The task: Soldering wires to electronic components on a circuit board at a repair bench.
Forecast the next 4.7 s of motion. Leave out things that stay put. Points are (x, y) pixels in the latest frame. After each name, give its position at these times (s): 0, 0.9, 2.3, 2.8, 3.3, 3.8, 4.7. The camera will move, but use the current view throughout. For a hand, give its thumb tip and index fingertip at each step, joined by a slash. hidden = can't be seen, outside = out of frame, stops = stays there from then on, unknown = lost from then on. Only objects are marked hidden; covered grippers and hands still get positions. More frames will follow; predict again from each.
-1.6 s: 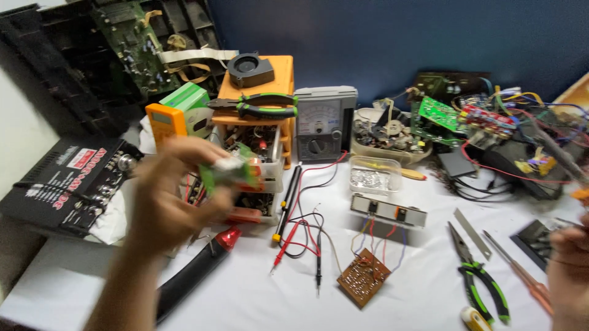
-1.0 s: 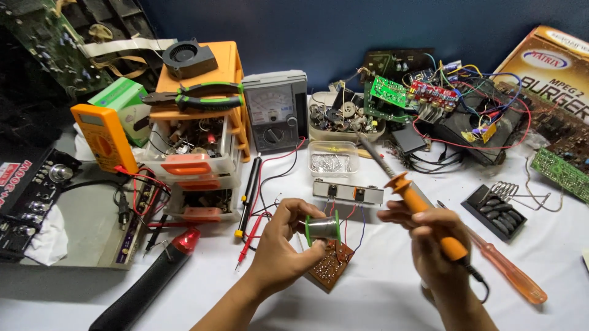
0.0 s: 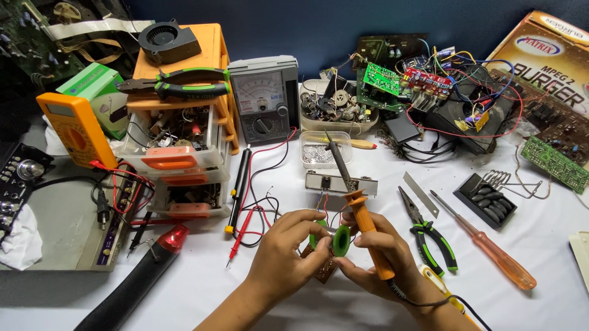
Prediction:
green spool of solder wire: (331, 239) (341, 241) (332, 254) (341, 271) (345, 275) (350, 270) (257, 203)
orange soldering iron: (360, 210) (364, 209) (366, 213) (376, 210) (397, 202) (417, 194) (414, 197)
left hand: (326, 241)/(324, 238) (330, 247)/(335, 234) (325, 238)/(329, 239) (346, 250)/(348, 243) (348, 272)/(352, 217) (357, 284)/(352, 232) (248, 204)/(246, 195)
right hand: (337, 263)/(360, 242) (340, 265)/(365, 241) (343, 278)/(371, 247) (349, 258)/(382, 247) (365, 241)/(396, 235) (377, 235)/(418, 228) (367, 238)/(409, 232)

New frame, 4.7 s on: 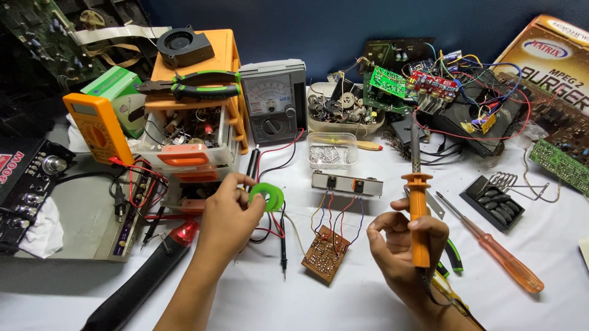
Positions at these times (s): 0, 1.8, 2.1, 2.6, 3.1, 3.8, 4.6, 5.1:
green spool of solder wire: (266, 198) (285, 174) stops
orange soldering iron: (418, 194) (398, 194) (398, 192) (400, 196) (450, 179) (429, 202) (405, 211) (405, 201)
right hand: (372, 234)/(412, 227) (360, 230)/(392, 226) (361, 230)/(392, 226) (387, 226)/(396, 224) (469, 202)/(463, 182) (438, 203)/(433, 196) (411, 214)/(409, 208) (416, 199)/(411, 198)

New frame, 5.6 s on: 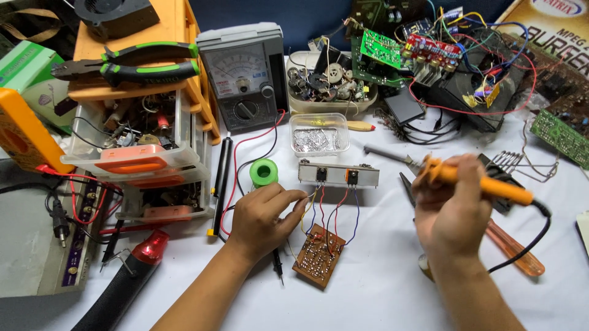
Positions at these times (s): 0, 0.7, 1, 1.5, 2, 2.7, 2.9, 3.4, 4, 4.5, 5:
orange soldering iron: (442, 173) (413, 190) (409, 196) (401, 196) (399, 197) stops
right hand: (472, 153)/(449, 168) (432, 175)/(418, 187) (426, 182)/(415, 193) (417, 184)/(408, 194) (414, 185)/(406, 193) (413, 183)/(404, 192) (412, 184)/(403, 192) (412, 188)/(404, 194) stops

